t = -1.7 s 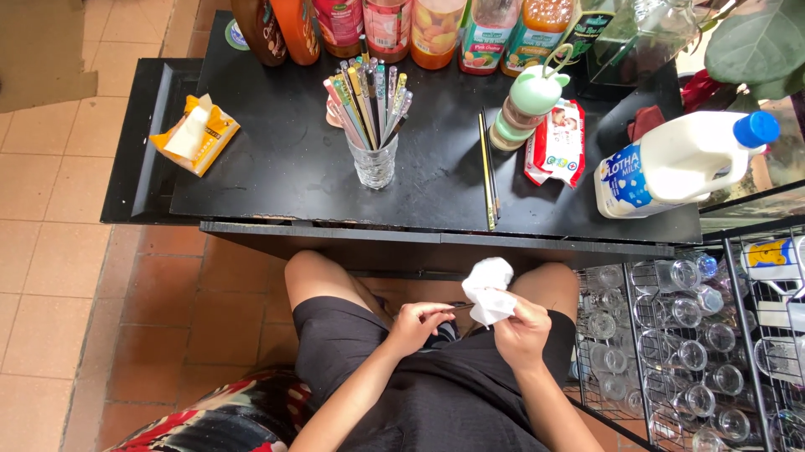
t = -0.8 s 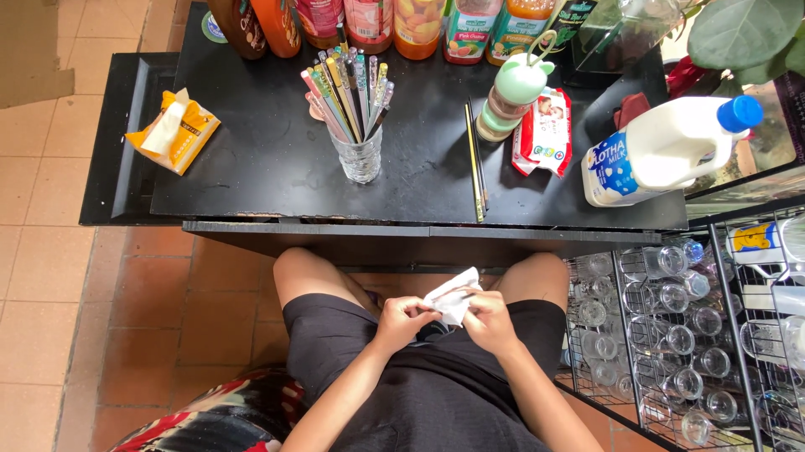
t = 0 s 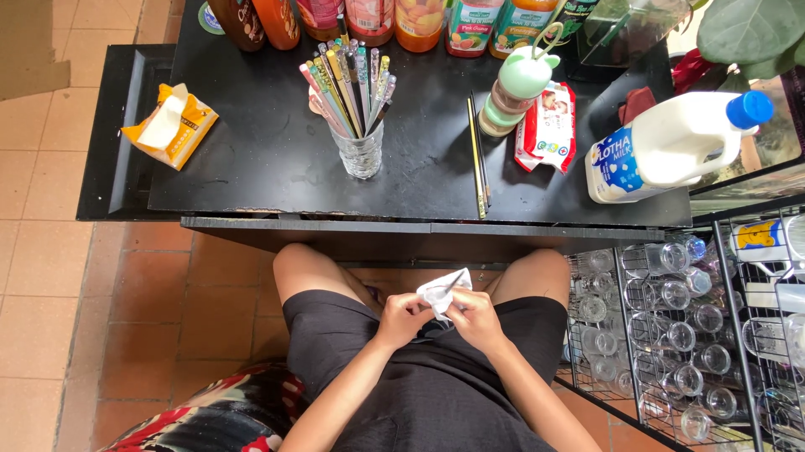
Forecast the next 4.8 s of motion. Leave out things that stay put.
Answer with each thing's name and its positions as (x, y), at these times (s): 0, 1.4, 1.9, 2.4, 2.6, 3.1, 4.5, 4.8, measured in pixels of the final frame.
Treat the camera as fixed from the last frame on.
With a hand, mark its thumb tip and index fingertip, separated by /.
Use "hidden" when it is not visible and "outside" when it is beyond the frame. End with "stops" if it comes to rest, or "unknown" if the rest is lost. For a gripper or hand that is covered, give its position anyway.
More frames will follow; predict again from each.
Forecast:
white wet wipe: (443, 290) (499, 282) (488, 282) (476, 281) (473, 283) (465, 280) (479, 279) (464, 285)
black chopstick: (449, 288) (468, 297) (460, 296) (455, 296) (459, 291) (467, 278) (452, 295) (445, 300)
left hand: (434, 314)/(429, 311) (441, 310)/(449, 302) (437, 305)/(447, 297) (437, 307)/(447, 300) stops
right hand: (443, 305)/(438, 301) (498, 288)/(495, 281) (483, 290)/(478, 284) (469, 300)/(469, 291) (467, 303)/(469, 295) (459, 294)/(460, 288) (476, 293)/(471, 283) (464, 300)/(460, 294)

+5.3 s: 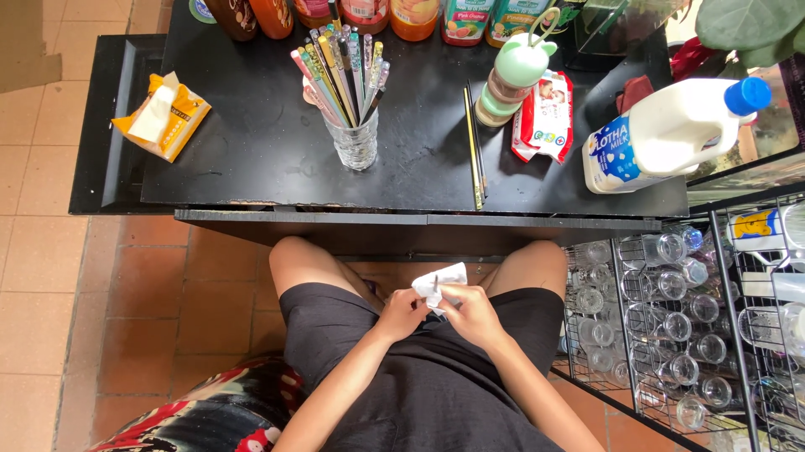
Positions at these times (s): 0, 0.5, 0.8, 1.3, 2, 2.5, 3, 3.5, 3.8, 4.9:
white wet wipe: (438, 282) (467, 283) (468, 282) (460, 282) (450, 285) (481, 286) (449, 280) (448, 288) (469, 292) (472, 294)
black chopstick: (435, 285) hidden hidden hidden hidden (453, 296) hidden hidden hidden hidden
left hand: (428, 303)/(424, 307) (439, 309)/(442, 300) (439, 309)/(438, 301) (440, 310)/(436, 304) (438, 309)/(436, 303) (436, 302)/(443, 293) (432, 302)/(440, 300) (432, 301)/(434, 304) (435, 301)/(444, 296) (436, 307)/(436, 300)
right hand: (436, 302)/(434, 295) (466, 298)/(459, 289) (465, 298)/(458, 287) (465, 298)/(460, 287) (458, 298)/(463, 299) (477, 295)/(471, 286) (457, 297)/(452, 292) (452, 302)/(445, 291) (474, 306)/(462, 293) (475, 302)/(466, 290)

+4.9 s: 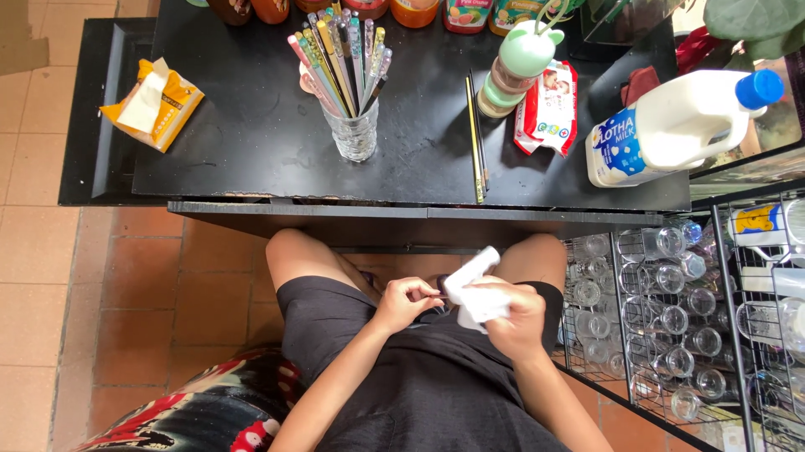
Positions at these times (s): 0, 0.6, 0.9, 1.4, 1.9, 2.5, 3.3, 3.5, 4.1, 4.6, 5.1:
white wet wipe: (475, 290) (465, 278) (461, 273) (437, 276) (493, 248) (457, 252) (478, 243) (443, 275) (516, 246) (443, 275) (551, 243)
black chopstick: hidden hidden hidden (439, 256) (468, 268) (464, 249) (459, 267) (467, 261) (477, 268) (467, 259) (481, 269)
right hand: (478, 298)/(469, 286) (467, 296)/(457, 283) (466, 285)/(457, 279) (438, 284)/(432, 272) (486, 250)/(482, 244) (456, 265)/(451, 253) (473, 256)/(472, 246) (441, 288)/(435, 282) (510, 253)/(508, 246) (446, 285)/(438, 279) (550, 242)/(547, 232)

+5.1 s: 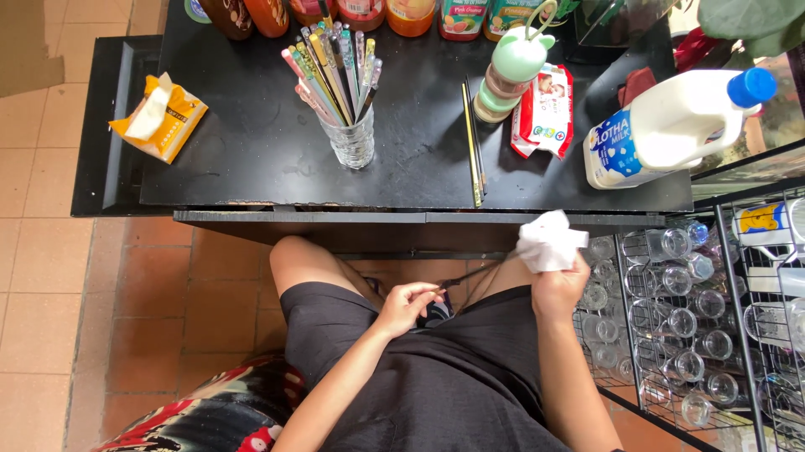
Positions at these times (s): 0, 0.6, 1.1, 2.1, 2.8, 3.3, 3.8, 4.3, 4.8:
white wet wipe: (550, 242) (510, 267) (501, 278) (471, 289) (455, 284) (488, 261) (496, 258) (446, 270) (465, 274)
black chopstick: (481, 270) (430, 166) (457, 155) stops
pale pink chopstick: hidden hidden hidden hidden (450, 253) (460, 282) (464, 280) (452, 272) (446, 291)
left hand: (433, 295)/(440, 288) (420, 226)/(419, 207) (447, 218)/(427, 171) (325, 163)/(343, 141) (446, 338)/(447, 335) (431, 300)/(436, 294) (429, 298)/(434, 290) (430, 304)/(430, 295) (431, 304)/(428, 296)
right hand: (548, 241)/(545, 231) (512, 275)/(505, 271) (503, 285)/(495, 280) (473, 297)/(463, 287) (462, 277)/(442, 267) (482, 270)/(479, 265) (489, 273)/(487, 262) (446, 288)/(439, 280) (458, 293)/(454, 283)

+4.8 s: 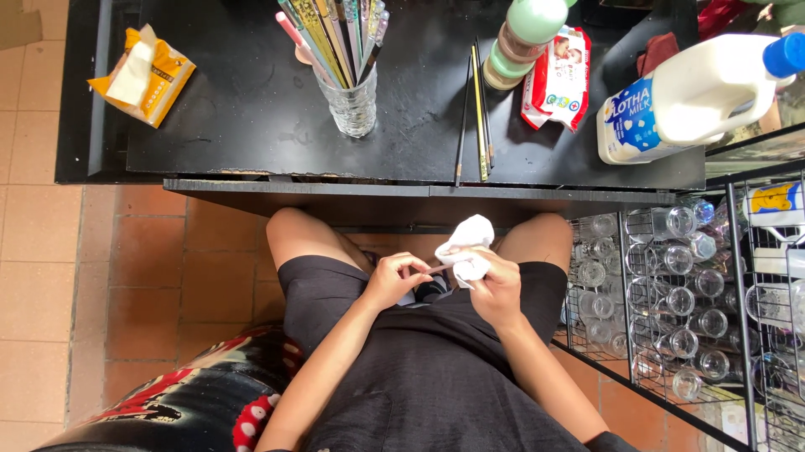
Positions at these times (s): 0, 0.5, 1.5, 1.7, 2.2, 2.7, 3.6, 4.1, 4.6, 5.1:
white wet wipe: (467, 249) (452, 247) (315, 311) (332, 306) (466, 243) (485, 248) (423, 263) (459, 262) (457, 258) (437, 267)
pale pink chopstick: (445, 266) hidden hidden hidden (447, 249) (461, 252) hidden hidden hidden hidden
left hand: (430, 280)/(426, 272) (426, 276)/(433, 266) (374, 317)/(358, 318) (371, 308)/(358, 311) (422, 269)/(423, 263) (432, 258)/(434, 254) (421, 273)/(417, 263) (433, 273)/(439, 266) (436, 275)/(440, 269) (433, 278)/(430, 271)
right hand: (459, 269)/(454, 258) (449, 262)/(439, 256) (328, 322)/(300, 320) (339, 314)/(315, 310) (450, 249)/(449, 239) (476, 253)/(473, 238) (425, 278)/(406, 268) (454, 272)/(449, 262) (444, 271)/(444, 258) (426, 282)/(423, 271)

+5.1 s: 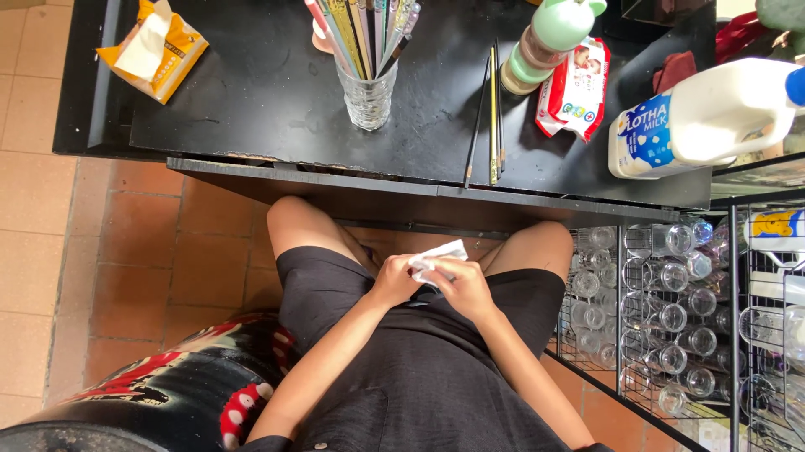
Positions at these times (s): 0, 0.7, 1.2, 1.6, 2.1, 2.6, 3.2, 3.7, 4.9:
white wet wipe: (436, 260) (466, 260) (434, 254) (480, 250) (439, 242) (502, 222) (445, 251) (492, 244) (501, 245)
pale pink chopstick: hidden (438, 266) (446, 241) (445, 257) (447, 234) (462, 243) (460, 251) stops
left hand: (430, 271)/(428, 263) (430, 266)/(421, 265) (434, 271)/(435, 248) (436, 267)/(427, 265) (432, 265)/(425, 263) (433, 260)/(438, 257) stops
right hand: (425, 274)/(422, 263) (459, 275)/(457, 262) (429, 268)/(421, 261) (474, 256)/(470, 247) (435, 258)/(430, 249) (498, 226)/(490, 221) (438, 264)/(434, 255) (483, 249)/(479, 240) (487, 249)/(488, 242)

